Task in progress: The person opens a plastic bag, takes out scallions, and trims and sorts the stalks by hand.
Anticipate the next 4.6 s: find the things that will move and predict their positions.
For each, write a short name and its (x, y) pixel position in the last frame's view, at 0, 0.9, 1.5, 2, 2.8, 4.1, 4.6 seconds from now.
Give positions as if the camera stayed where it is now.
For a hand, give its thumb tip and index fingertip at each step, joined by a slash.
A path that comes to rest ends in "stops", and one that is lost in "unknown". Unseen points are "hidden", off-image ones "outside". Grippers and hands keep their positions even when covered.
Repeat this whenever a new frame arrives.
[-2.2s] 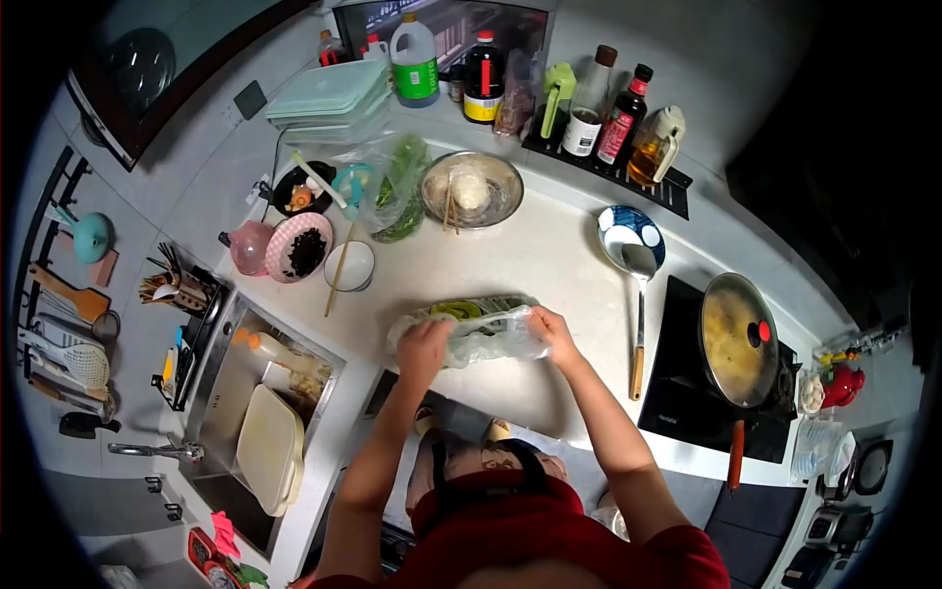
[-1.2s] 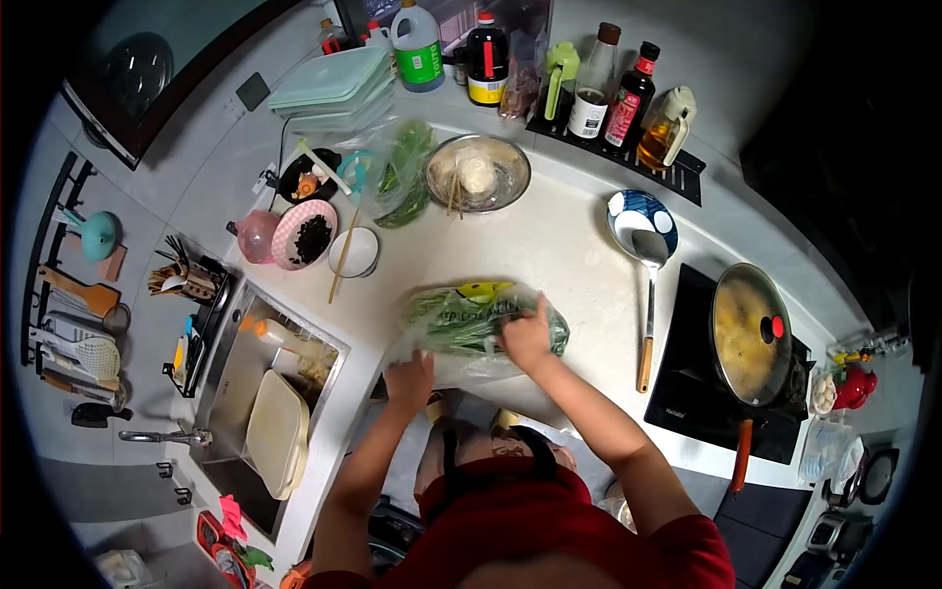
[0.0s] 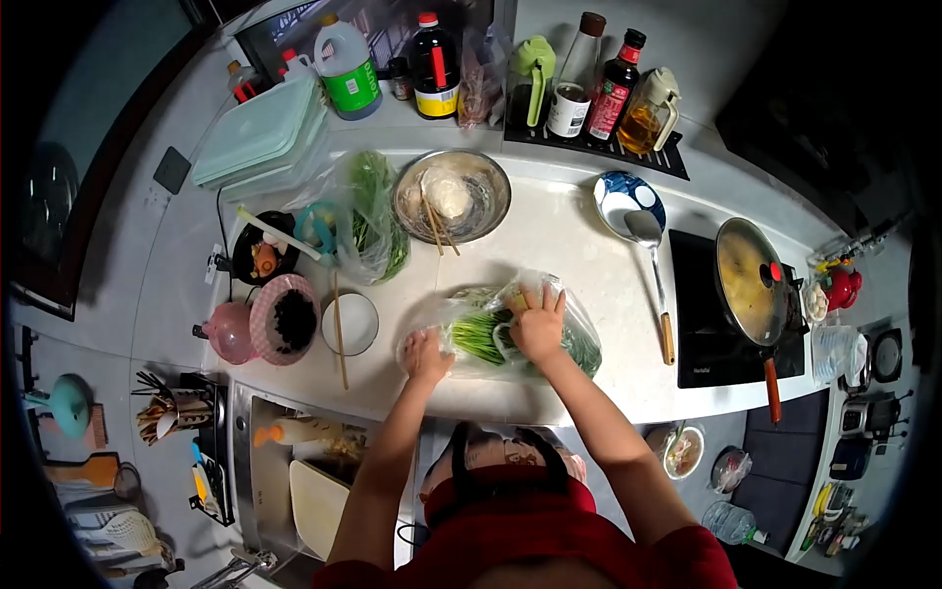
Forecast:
clear plastic bag of green vegetables: (503, 330) (509, 342) (541, 353) (595, 334) (613, 349) stops
small bunch of scallions: hidden hidden (554, 303) (661, 303) (656, 350) (666, 358) (665, 362)
left hand: (451, 358)/(433, 329) (441, 335)/(427, 317) (450, 320)/(443, 318) (631, 347)/(624, 308) (645, 320)/(640, 314) (647, 329)/(641, 325) (650, 332)/(646, 330)
right hand: (518, 323)/(514, 296) (482, 345)/(486, 327) (558, 295)/(538, 288) (688, 276)/(672, 269) (659, 332)/(644, 321) (657, 334)/(650, 336) (655, 338)/(647, 343)

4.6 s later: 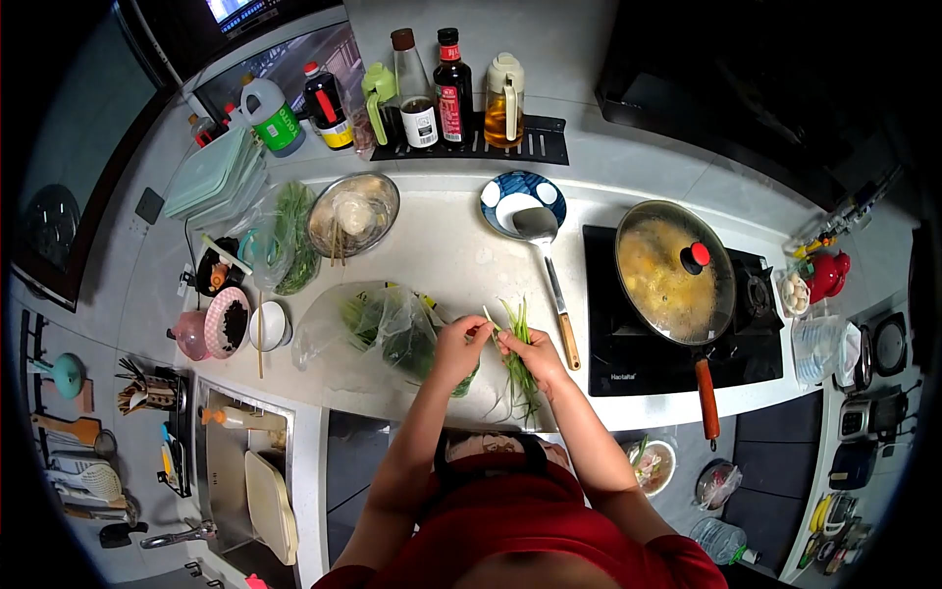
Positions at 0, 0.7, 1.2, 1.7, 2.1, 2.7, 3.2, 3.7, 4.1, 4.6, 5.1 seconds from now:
small bunch of scallions: (518, 361) (527, 367) (523, 363) (526, 368) (540, 369) (534, 367) (538, 366) (528, 364) (534, 364) stops
left hand: (490, 327)/(489, 326) (469, 309)/(467, 304) (502, 321)/(501, 321) (490, 315)/(494, 317) (446, 287)/(451, 292) (493, 303)/(497, 304) (467, 290)/(469, 293) (519, 324)/(519, 323) (510, 325)/(508, 325) (495, 313)/(491, 313) (504, 318)/(500, 317)
right hand: (503, 334)/(498, 340) (513, 342)/(509, 351) (511, 335)/(503, 336) (521, 330)/(512, 334) (540, 327)/(532, 328) (533, 322)/(519, 325) (543, 320)/(526, 324) (516, 341)/(504, 351) (521, 329)/(510, 339) (526, 329)/(515, 340) (518, 329)/(514, 334)

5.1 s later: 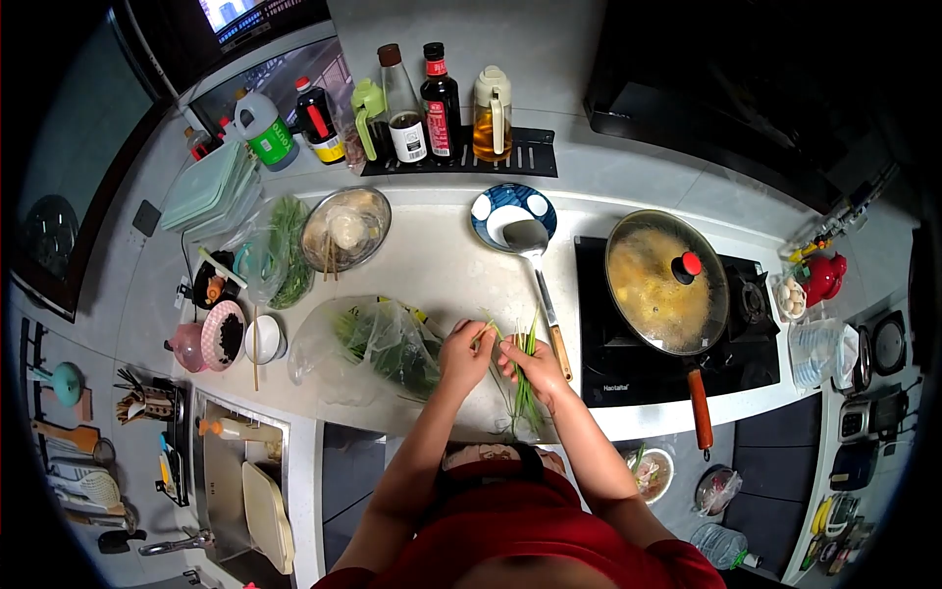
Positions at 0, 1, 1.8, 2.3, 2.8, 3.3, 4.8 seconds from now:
left hand: (492, 333)/(488, 331) (463, 329)/(456, 326) (497, 328)/(496, 332) (474, 325)/(462, 339) (486, 314)/(494, 315) (511, 336)/(510, 335) (455, 312)/(457, 318)
right hand: (506, 344)/(502, 348) (526, 335)/(521, 345) (515, 338)/(509, 351) (522, 333)/(511, 342) (512, 331)/(499, 340) (498, 346)/(492, 338) (526, 335)/(511, 341)

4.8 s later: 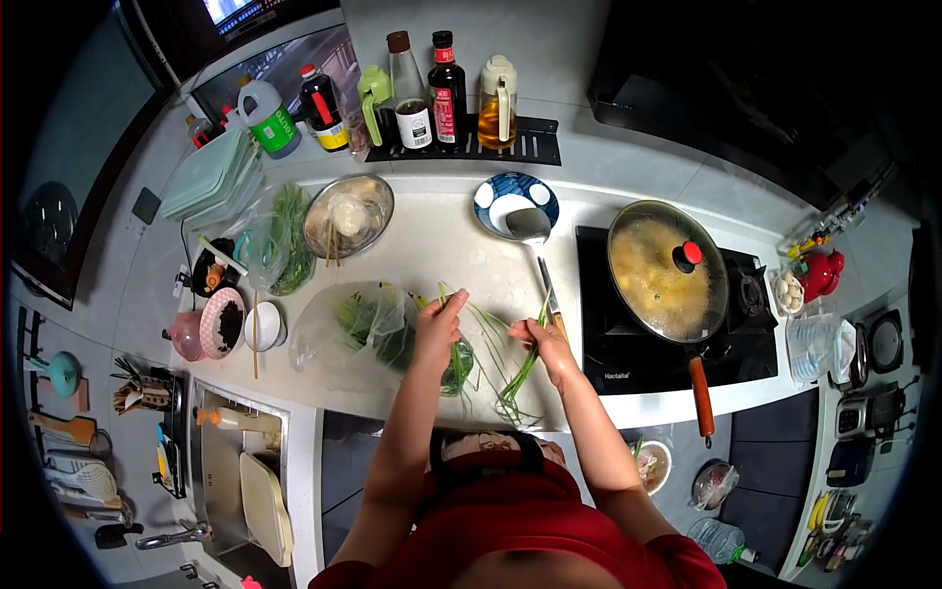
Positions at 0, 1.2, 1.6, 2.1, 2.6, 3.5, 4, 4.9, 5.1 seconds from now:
small bunch of scallions: (525, 365) (507, 359) (502, 363) (499, 359) (495, 356) (491, 354) (493, 356) (495, 356) (484, 355)
left hand: (461, 294)/(463, 301) (501, 325)/(508, 324) (496, 329)/(491, 325) (492, 322)/(483, 315) (497, 328)/(495, 322) (498, 321)/(497, 322) (496, 320)/(496, 318) (488, 312)/(482, 319) (497, 308)/(499, 314)
right hand: (530, 320)/(515, 326) (514, 326)/(500, 328) (515, 327)/(510, 341) (516, 327)/(511, 344) (508, 331)/(506, 345) (508, 329)/(502, 341) (516, 325)/(512, 334) (525, 319)/(511, 329) (514, 325)/(498, 336)

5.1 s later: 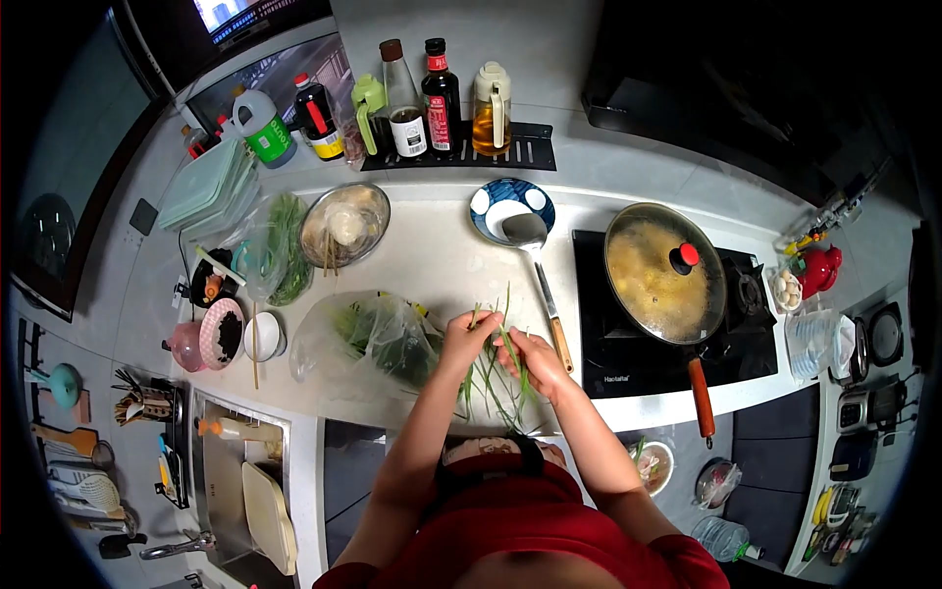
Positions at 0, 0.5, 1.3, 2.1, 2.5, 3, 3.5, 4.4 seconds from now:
small bunch of scallions: (483, 362) (484, 362) (467, 365) (452, 355) (465, 361) (464, 365) (440, 355) (466, 364)
left hand: (495, 315)/(497, 322) (516, 339)/(514, 338) (490, 321)/(489, 331) (471, 313)/(461, 316) (497, 322)/(493, 321) (499, 333)/(492, 332) (463, 320)/(453, 315) (492, 325)/(492, 327)
right hand: (512, 332)/(496, 343) (525, 304)/(498, 308) (511, 327)/(504, 335) (516, 337)/(510, 341) (518, 329)/(510, 339) (515, 334)/(508, 346) (517, 338)/(512, 350) (510, 331)/(504, 341)

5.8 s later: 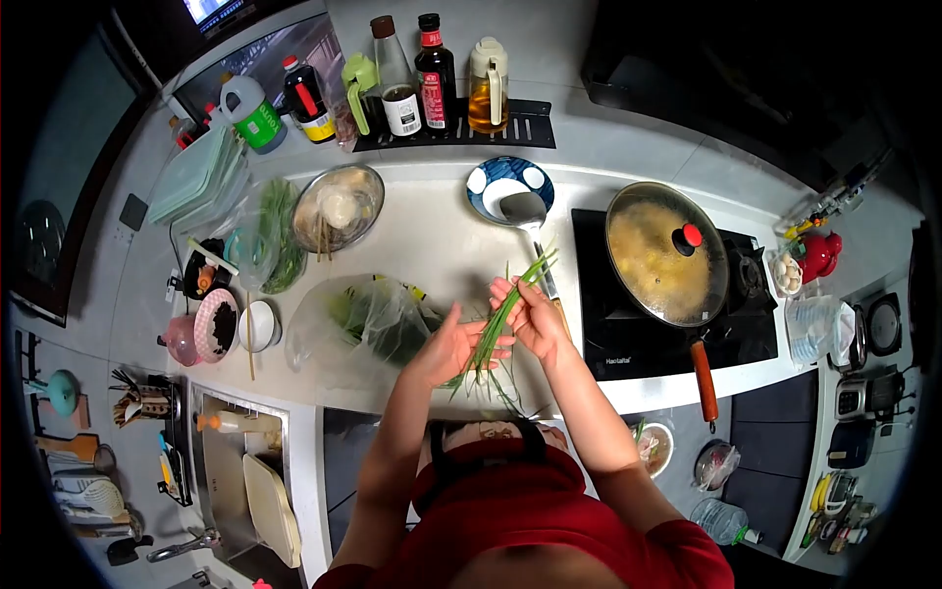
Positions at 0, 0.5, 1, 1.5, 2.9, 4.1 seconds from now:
clear plastic bag of green vegetables: (371, 325) (371, 325) (371, 325) (371, 325) (368, 330) (332, 329)
small bunch of scallions: (497, 321) (492, 325) (488, 324) (497, 320) (517, 325) (421, 261)
left hand: (454, 300)/(505, 326) (445, 311)/(484, 324) (448, 354)/(461, 339) (458, 347)/(466, 352) (447, 374)/(446, 371) (306, 338)/(304, 329)
right hand: (524, 282)/(512, 279) (537, 285)/(523, 282) (535, 289)/(519, 286) (535, 293)/(525, 291) (516, 309)/(501, 313) (405, 251)/(400, 242)

